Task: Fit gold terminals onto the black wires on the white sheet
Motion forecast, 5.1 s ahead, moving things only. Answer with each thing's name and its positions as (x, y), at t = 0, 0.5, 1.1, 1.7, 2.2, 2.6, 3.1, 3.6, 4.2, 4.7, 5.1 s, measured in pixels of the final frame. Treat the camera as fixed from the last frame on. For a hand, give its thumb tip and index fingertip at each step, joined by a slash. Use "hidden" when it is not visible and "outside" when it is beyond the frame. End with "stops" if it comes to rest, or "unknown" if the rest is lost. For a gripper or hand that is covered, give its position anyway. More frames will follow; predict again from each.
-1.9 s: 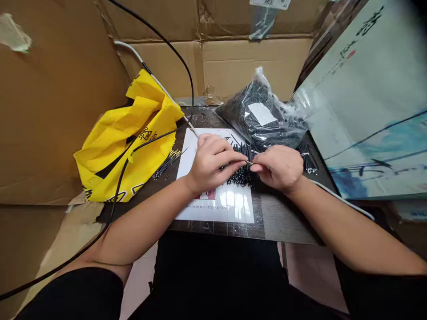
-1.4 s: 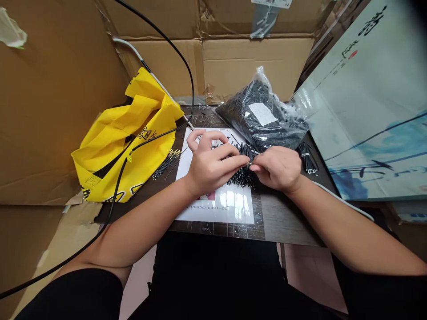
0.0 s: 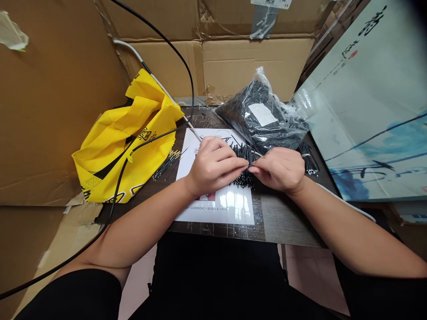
black wire with gold terminal: (250, 165) (249, 165) (251, 165) (257, 154) (241, 156) (244, 168) (250, 183) (241, 148) hidden hidden hidden
left hand: (242, 169)/(246, 163) (243, 169)/(246, 163) (244, 171)/(248, 163) (250, 167)/(243, 165) (248, 159)/(245, 157) (251, 174)/(245, 172) (251, 195)/(247, 181) (232, 149)/(229, 163) (237, 191)/(217, 193) (245, 224)/(229, 214) (244, 218)/(229, 212)
right hand: (248, 171)/(253, 166) (245, 174)/(253, 166) (252, 175)/(253, 166) (277, 153)/(259, 154) (247, 163)/(249, 169) (251, 184)/(254, 189) (265, 188)/(275, 190) (252, 151)/(259, 160) (245, 148)/(257, 163) (180, 155)/(176, 155) (171, 163)/(163, 162)

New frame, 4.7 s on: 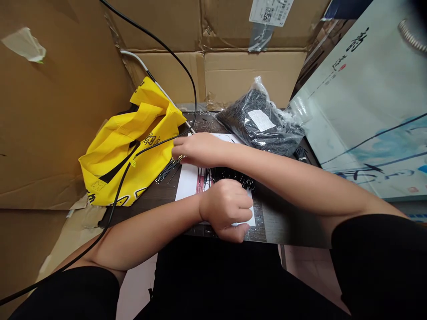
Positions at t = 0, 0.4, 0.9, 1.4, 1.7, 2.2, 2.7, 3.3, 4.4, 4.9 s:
black wire with gold terminal: hidden hidden hidden hidden hidden hidden (216, 132) (243, 148) (244, 151) (244, 151)
left hand: (247, 225)/(232, 215) (246, 219)/(232, 213) (245, 213)/(231, 211) (246, 210)/(232, 209) (245, 211)/(232, 209) (245, 210)/(231, 208) (241, 187)/(238, 190) (244, 164)/(239, 167) (237, 157)/(238, 158) (237, 157)/(239, 158)
right hand: (184, 158)/(180, 158) (175, 166)/(166, 166) (176, 167)/(170, 168) (175, 166)/(172, 169) (168, 166)/(173, 168) (172, 163)/(174, 165) (229, 129)/(221, 132) (249, 154)/(243, 147) (268, 132)/(272, 138) (266, 133)/(267, 138)

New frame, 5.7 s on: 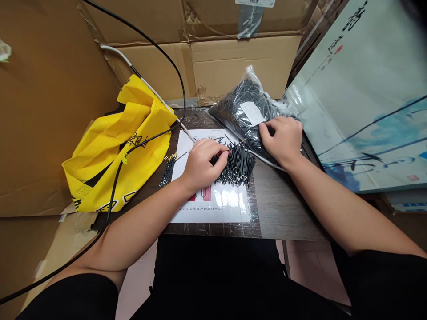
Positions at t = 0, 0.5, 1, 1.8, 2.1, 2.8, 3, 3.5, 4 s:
small black sleeve: hidden hidden hidden (271, 124) (270, 125) (251, 137) (239, 148) (245, 145) (246, 146)
right hand: (262, 125)/(262, 128) (261, 127)/(265, 133) (263, 128)/(264, 135) (269, 124)/(265, 127) (269, 125)/(267, 126) (262, 128)/(255, 131) (242, 149)/(240, 151) (249, 145)/(247, 147) (249, 146)/(248, 146)

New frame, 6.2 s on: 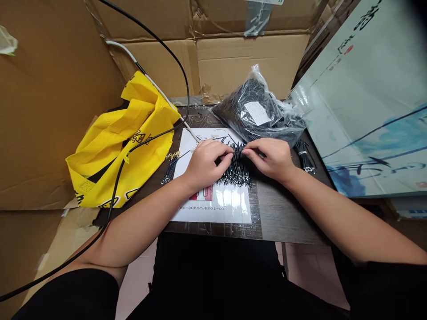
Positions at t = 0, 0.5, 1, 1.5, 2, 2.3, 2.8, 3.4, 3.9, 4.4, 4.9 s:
black wire with gold terminal: (238, 150) (238, 152) (235, 160) (259, 180) (254, 181) (241, 163) (223, 138) hidden hidden hidden hidden
small black sleeve: (242, 151) (241, 152) (253, 164) (268, 180) (263, 181) (246, 160) (224, 131) hidden hidden hidden hidden
left hand: (231, 156)/(233, 156) (233, 157)/(233, 157) (232, 153)/(233, 160) (250, 183)/(253, 181) (245, 184)/(244, 185) (239, 165)/(237, 170) (228, 145)/(225, 150) (227, 157)/(217, 166) (254, 198)/(234, 196) (257, 244)/(236, 218) (256, 236)/(234, 213)
right hand: (244, 153)/(245, 152) (243, 154)/(245, 154) (271, 137)/(258, 135) (275, 129)/(261, 136) (275, 127)/(261, 137) (272, 133)/(258, 140) (271, 132)/(259, 140) (268, 132)/(257, 142) (254, 129)/(250, 131) (170, 161)/(172, 165) (169, 163)/(170, 166)

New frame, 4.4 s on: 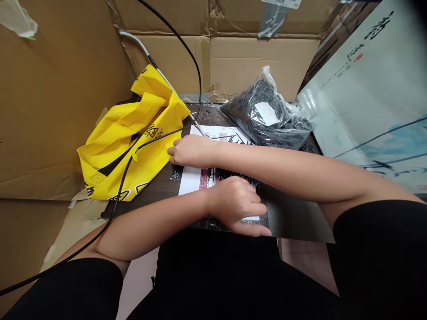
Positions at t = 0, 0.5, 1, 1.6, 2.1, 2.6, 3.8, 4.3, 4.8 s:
black wire with gold terminal: hidden hidden (195, 134) (246, 143) (249, 145) (247, 141) (251, 140) (242, 144) (247, 145)
left hand: (269, 239)/(247, 213) (268, 230)/(244, 209) (264, 215)/(242, 199) (244, 150)/(246, 143) (246, 154)/(251, 145) (238, 146)/(242, 143) (245, 149)/(245, 146) (238, 151)/(237, 153) (242, 153)/(246, 150)
right hand: (181, 156)/(181, 161) (180, 158)/(179, 161) (205, 127)/(200, 130) (251, 145)/(245, 144) (250, 146)/(250, 141) (287, 118)/(278, 116) (283, 131)/(279, 131) (288, 123)/(279, 124) (278, 121)/(275, 124)

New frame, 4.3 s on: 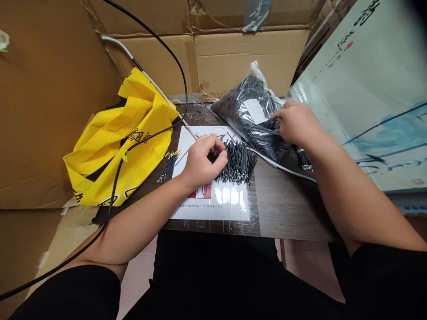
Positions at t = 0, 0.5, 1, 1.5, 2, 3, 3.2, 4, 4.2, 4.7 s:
small black sleeve: hidden (263, 117) (237, 145) (234, 147) (231, 152) (231, 144) (231, 143) hidden hidden hidden
left hand: (224, 152)/(223, 154) (228, 153)/(232, 151) (227, 155)/(231, 152) (232, 154)/(231, 153) (233, 156)/(232, 157) (229, 151)/(225, 154) (230, 152)/(226, 156) (231, 164)/(231, 169) (237, 183)/(226, 187) (256, 239)/(232, 214)
right hand: (279, 120)/(271, 121) (266, 118)/(264, 122) (242, 142)/(241, 143) (235, 146)/(237, 146) (232, 152)/(237, 155) (232, 149)/(234, 149) (231, 147)/(232, 147) (229, 142)/(237, 144) (232, 133)/(235, 135) (165, 158)/(167, 160)

